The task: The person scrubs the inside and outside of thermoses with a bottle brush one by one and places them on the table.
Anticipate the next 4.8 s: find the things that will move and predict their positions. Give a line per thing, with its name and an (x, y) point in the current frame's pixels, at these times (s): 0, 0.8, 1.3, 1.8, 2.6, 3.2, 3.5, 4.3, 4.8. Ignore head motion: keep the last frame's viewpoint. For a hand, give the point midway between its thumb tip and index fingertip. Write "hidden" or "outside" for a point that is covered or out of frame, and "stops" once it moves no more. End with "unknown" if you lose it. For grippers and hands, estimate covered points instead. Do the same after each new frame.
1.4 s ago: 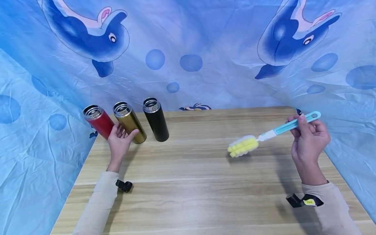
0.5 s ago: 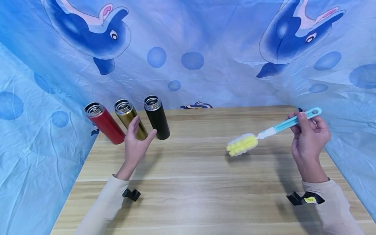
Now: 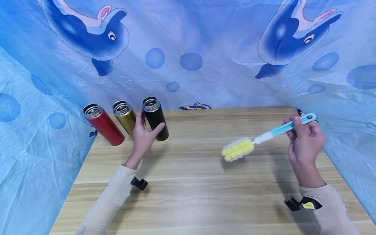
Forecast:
black thermos: (156, 119) (156, 119) (157, 120) (160, 123) (164, 138) (169, 143) (172, 146) stops
bottle brush with yellow sponge head and turquoise handle: (268, 136) (258, 143) (259, 145) (260, 141) (264, 127) (257, 115) (250, 114) (243, 120) (234, 123)
left hand: (147, 116) (152, 114) (152, 115) (156, 119) (164, 133) (173, 143) (177, 145) stops
right hand: (297, 117) (284, 123) (284, 123) (287, 118) (297, 106) (294, 95) (287, 94) (278, 100) (267, 104)

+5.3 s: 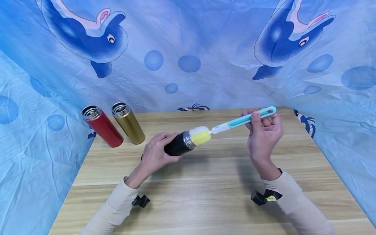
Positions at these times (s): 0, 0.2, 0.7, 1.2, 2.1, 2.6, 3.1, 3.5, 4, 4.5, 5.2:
bottle brush with yellow sponge head and turquoise handle: (224, 127) (222, 128) (219, 131) (217, 132) (204, 140) (202, 140) (196, 142) (195, 143) (196, 143) (202, 140) (210, 138)
right hand: (255, 111) (253, 113) (249, 115) (245, 117) (230, 125) (228, 125) (216, 130) (211, 133) (218, 130) (228, 123) (236, 120)

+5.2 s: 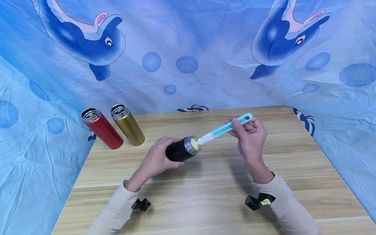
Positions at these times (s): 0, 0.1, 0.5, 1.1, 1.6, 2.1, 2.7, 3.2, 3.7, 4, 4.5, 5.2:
black thermos: (175, 151) (174, 152) (173, 152) (175, 151) (174, 151) (172, 151) (172, 152) (170, 151) (169, 151) (168, 151) stops
bottle brush with yellow sponge head and turquoise handle: (207, 138) (209, 137) (205, 138) (195, 142) (191, 143) (195, 142) (201, 140) (204, 138) (207, 137) (209, 137) (214, 135) (218, 134)
left hand: (179, 153) (179, 153) (178, 153) (180, 152) (179, 152) (176, 152) (176, 153) (175, 153) (173, 153) (172, 153) stops
right hand: (234, 120) (235, 120) (232, 122) (216, 128) (209, 133) (218, 128) (227, 125) (229, 123) (234, 122) (237, 121) (242, 121) (249, 120)

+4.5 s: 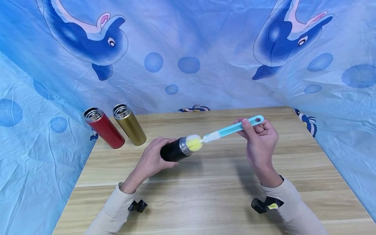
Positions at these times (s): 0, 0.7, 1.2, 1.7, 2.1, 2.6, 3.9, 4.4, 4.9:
bottle brush with yellow sponge head and turquoise handle: (215, 135) (220, 135) (223, 134) (225, 133) (226, 134) (232, 133) (223, 131) (225, 126) (226, 131)
right hand: (244, 121) (251, 121) (255, 120) (258, 121) (260, 122) (265, 123) (256, 119) (255, 119) (257, 122)

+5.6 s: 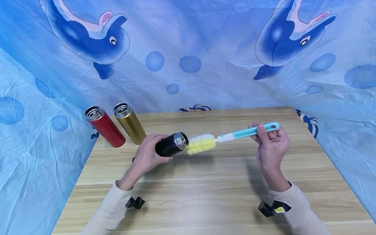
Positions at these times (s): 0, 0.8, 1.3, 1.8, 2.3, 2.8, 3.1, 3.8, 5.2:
black thermos: (163, 148) (164, 147) (165, 151) (165, 152) (166, 156) (170, 157) (176, 162) (181, 164) (174, 150)
bottle brush with yellow sponge head and turquoise handle: (230, 137) (227, 141) (222, 133) (226, 127) (233, 123) (238, 124) (235, 124) (228, 125) (216, 158)
left hand: (166, 148) (166, 148) (168, 151) (170, 151) (169, 151) (166, 147) (169, 147) (173, 146) (166, 137)
right hand: (261, 125) (261, 128) (256, 123) (262, 120) (270, 118) (277, 117) (273, 117) (264, 118) (245, 142)

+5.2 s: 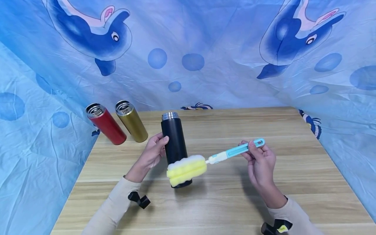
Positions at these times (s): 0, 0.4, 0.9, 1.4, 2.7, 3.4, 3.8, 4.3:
black thermos: (176, 149) (176, 149) (178, 152) (179, 154) (181, 155) (179, 156) (178, 159) (179, 160)
bottle brush with yellow sponge head and turquoise handle: (219, 157) (221, 164) (222, 159) (223, 156) (224, 151) (222, 140) (220, 135) (220, 130)
left hand: (168, 135) (168, 135) (171, 137) (173, 141) (173, 145) (171, 145) (170, 147) (171, 148)
right hand: (248, 142) (250, 146) (251, 143) (252, 141) (254, 137) (252, 130) (250, 124) (249, 120)

